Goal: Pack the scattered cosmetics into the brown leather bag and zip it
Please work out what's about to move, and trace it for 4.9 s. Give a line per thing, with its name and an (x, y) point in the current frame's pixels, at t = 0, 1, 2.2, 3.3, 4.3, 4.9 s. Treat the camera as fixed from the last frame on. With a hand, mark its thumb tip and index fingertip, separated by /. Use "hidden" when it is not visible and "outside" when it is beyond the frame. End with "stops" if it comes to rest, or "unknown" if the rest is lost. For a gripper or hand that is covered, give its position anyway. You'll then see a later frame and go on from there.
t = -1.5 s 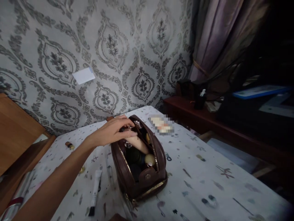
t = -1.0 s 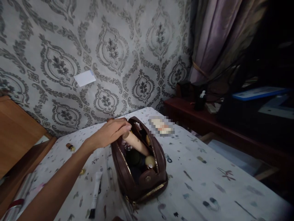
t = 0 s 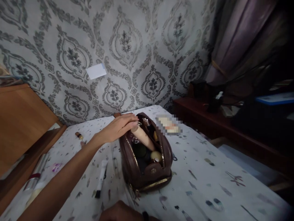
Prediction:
gold cosmetic tube: (89, 157) (89, 157) (89, 157) (88, 156) (108, 156) (97, 169)
pink and white tube: (57, 168) (57, 168) (52, 178) (47, 196) (47, 196) hidden
left hand: (137, 121)/(141, 122) (99, 169)/(100, 163) (55, 173)/(62, 166) (78, 162)/(83, 156) (95, 170)/(100, 161) (89, 168)/(95, 161)

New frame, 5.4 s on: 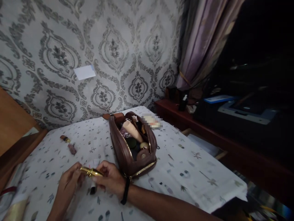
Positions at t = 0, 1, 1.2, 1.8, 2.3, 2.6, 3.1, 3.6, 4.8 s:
gold cosmetic tube: (91, 173) (95, 168) (95, 169) (95, 168) stops
left hand: (83, 164)/(83, 173) (84, 165)/(85, 168) (81, 162)/(81, 173) (82, 162)/(81, 172) (85, 165)/(87, 163) (85, 164)/(86, 166) (84, 164)/(89, 163) stops
right hand: (92, 178)/(99, 172) (90, 175)/(97, 169) (90, 176)/(97, 169) (90, 176)/(97, 169) (90, 173)/(97, 169) (90, 173)/(97, 169) (91, 172)/(97, 170) (92, 170)/(98, 170) (94, 170)/(98, 161)

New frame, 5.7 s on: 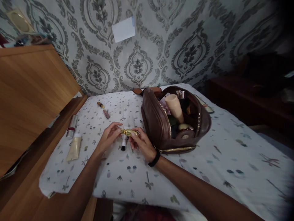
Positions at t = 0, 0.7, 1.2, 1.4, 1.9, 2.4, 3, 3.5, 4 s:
gold cosmetic tube: (128, 132) (127, 133) (127, 132) (127, 132) (127, 132) (128, 132) (128, 131) (127, 131) (121, 119)
left hand: (122, 129)/(122, 127) (121, 128)/(121, 132) (123, 131)/(123, 132) (123, 132)/(123, 132) (124, 134)/(124, 131) (121, 130)/(119, 138) (123, 132)/(123, 130) (120, 129)/(120, 130) (115, 115)/(113, 114)

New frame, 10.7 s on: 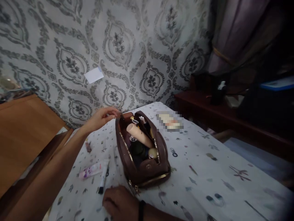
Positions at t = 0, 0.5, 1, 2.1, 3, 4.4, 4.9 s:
white tube with black cap: (103, 177) (103, 177) (103, 177) (103, 177) (98, 170) (85, 143) (124, 115)
left hand: (117, 116)/(119, 113) (91, 161)/(95, 161) (84, 164)/(90, 164) (89, 177)/(91, 170) (99, 173)/(100, 167) (89, 139)/(92, 135) (120, 116)/(119, 116)
right hand: (105, 204)/(102, 210) (101, 203)/(105, 212) (94, 206)/(102, 214) (97, 205)/(102, 213) (96, 203)/(105, 209) (103, 206)/(103, 202) unknown

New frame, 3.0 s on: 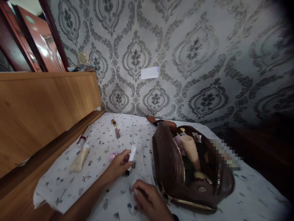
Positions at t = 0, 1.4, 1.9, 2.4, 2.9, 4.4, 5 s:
white tube with black cap: (131, 159) (144, 132) (194, 125) (211, 137) (203, 140) (197, 126) (193, 134)
left hand: (133, 163)/(133, 157) (154, 131)/(148, 128) (197, 125)/(186, 124) (219, 131)/(210, 132) (205, 135)/(205, 136) (197, 118)/(199, 120) (191, 131)/(194, 129)
right hand: (133, 188)/(134, 197) (125, 191)/(125, 187) unknown

